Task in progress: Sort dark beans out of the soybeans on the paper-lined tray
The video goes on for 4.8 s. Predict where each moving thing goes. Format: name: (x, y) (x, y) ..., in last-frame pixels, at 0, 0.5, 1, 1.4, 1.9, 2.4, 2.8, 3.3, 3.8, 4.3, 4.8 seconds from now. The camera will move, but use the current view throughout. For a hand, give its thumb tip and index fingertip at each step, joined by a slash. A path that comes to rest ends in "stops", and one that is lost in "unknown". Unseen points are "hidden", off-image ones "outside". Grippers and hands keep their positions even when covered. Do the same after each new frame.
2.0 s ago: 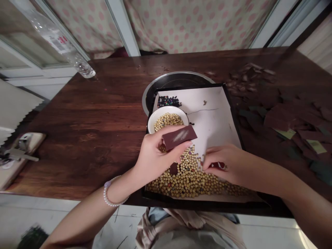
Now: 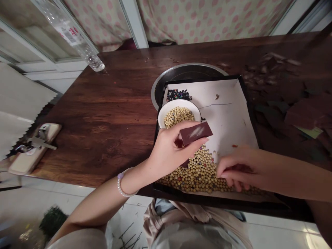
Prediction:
scuffed brown sandpaper piece: (196, 133) (197, 133) (196, 134) (195, 133) (195, 133) (200, 141) (203, 149) (204, 155) (204, 151) stops
single yellow soybean: hidden hidden hidden hidden hidden (223, 156) (207, 147) (205, 149) (204, 147) (203, 148) (203, 153)
left hand: (206, 143)/(203, 127) (206, 144)/(203, 129) (206, 143)/(204, 129) (205, 141)/(203, 126) (205, 141)/(203, 126) (208, 148)/(206, 132) (209, 155)/(208, 141) (209, 160)/(209, 148) (210, 156)/(208, 143) stops

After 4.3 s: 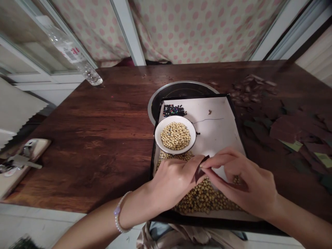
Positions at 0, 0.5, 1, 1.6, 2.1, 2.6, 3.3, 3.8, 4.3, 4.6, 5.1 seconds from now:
scuffed brown sandpaper piece: (201, 169) (202, 169) (202, 168) (192, 164) hidden hidden hidden hidden hidden hidden hidden
plain brown sandpaper piece: (184, 180) (184, 180) (184, 180) (184, 180) (184, 180) (184, 180) (184, 180) (198, 182) (212, 146) (212, 140) (209, 156)
left hand: (208, 174)/(205, 158) (208, 175)/(205, 158) (207, 176)/(204, 156) (205, 175)/(204, 150) (198, 172)/(193, 135) (190, 169)/(204, 159) (180, 144)/(191, 145) (186, 144)/(192, 146) (181, 142)/(188, 142) (147, 121)/(158, 117) (205, 190)/(206, 158)
right hand: (213, 171)/(230, 188) (213, 172)/(239, 188) (209, 175)/(237, 195) (187, 131)/(188, 131) (260, 86)/(260, 105) (244, 131)/(230, 133) (187, 190)/(189, 186) (197, 197)/(194, 181) (210, 148)/(210, 144) (212, 139)/(210, 142) (208, 154)/(207, 156)

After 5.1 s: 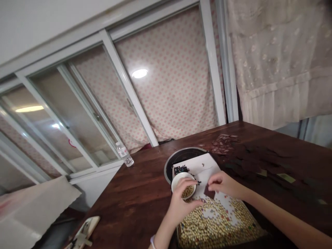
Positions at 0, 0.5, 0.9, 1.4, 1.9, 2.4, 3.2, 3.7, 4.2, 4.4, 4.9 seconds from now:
plain brown sandpaper piece: (210, 191) (210, 198) (204, 190) (204, 191) (204, 192) (203, 194) (200, 197) (197, 189) (188, 183) (186, 181) (188, 186)
left hand: (205, 205)/(199, 186) (208, 206)/(207, 191) (202, 198)/(199, 185) (204, 201)/(200, 187) (205, 201)/(203, 188) (208, 204)/(206, 192) (211, 206)/(209, 189) (204, 195)/(202, 183) (194, 185)/(190, 177) (193, 184)/(189, 176) (196, 189)/(194, 177)
right hand: (206, 188)/(209, 191) (204, 196)/(207, 199) (206, 191)/(204, 192) (206, 192)/(205, 192) (207, 195)/(206, 198) (207, 198)/(209, 202) (206, 199)/(209, 202) (208, 177)/(205, 186) (214, 212)/(213, 215) (212, 208)/(211, 208) (192, 186)/(190, 188)

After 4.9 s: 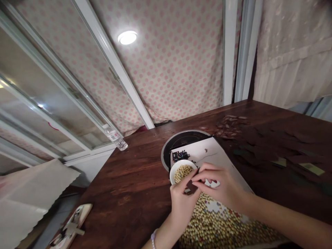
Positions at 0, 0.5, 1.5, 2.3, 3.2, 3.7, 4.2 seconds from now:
plain brown sandpaper piece: (191, 187) (195, 187) (187, 178) (173, 171) (176, 171) (179, 174) (195, 182)
left hand: (199, 185)/(196, 170) (197, 189)/(195, 173) (191, 180)/(188, 168) (178, 172)/(176, 164) (180, 171)/(178, 164) (185, 175)/(182, 165) (196, 183)/(196, 171)
right hand: (195, 184)/(193, 186) (200, 184)/(195, 186) (200, 174)/(199, 175) (213, 174)/(206, 174) (212, 208)/(206, 216) (199, 184)/(198, 193) (199, 199)/(193, 161)

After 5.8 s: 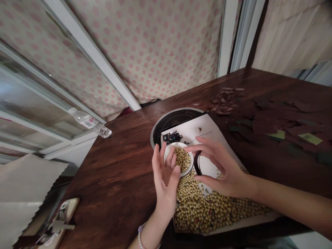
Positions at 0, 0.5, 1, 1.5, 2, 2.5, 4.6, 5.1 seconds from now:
plain brown sandpaper piece: (197, 164) (197, 182) (194, 183) (180, 169) (179, 169) (180, 169) (189, 174) (202, 200)
left hand: (175, 167)/(156, 146) (153, 164)/(190, 149) (164, 164)/(203, 158) (154, 158)/(187, 148) (156, 158)/(176, 144) (156, 158)/(175, 145) (190, 168)/(198, 158) (211, 192)/(224, 190)
right hand: (198, 179)/(197, 142) (203, 197)/(199, 153) (201, 196)/(183, 160) (212, 138)/(205, 129) (203, 174)/(209, 177) (204, 185)/(200, 187) unknown

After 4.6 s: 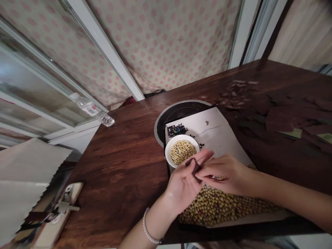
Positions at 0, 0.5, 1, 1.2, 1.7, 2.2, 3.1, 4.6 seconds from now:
plain brown sandpaper piece: (196, 167) (208, 193) (202, 181) (201, 181) (199, 162) (184, 154) (166, 158) (169, 161)
left hand: (197, 161)/(206, 150) (220, 186)/(234, 185) (205, 164)/(223, 186) (197, 158)/(215, 194) (212, 175)/(206, 162) (177, 178)/(169, 137) (170, 168)/(166, 153) (171, 168)/(169, 149)

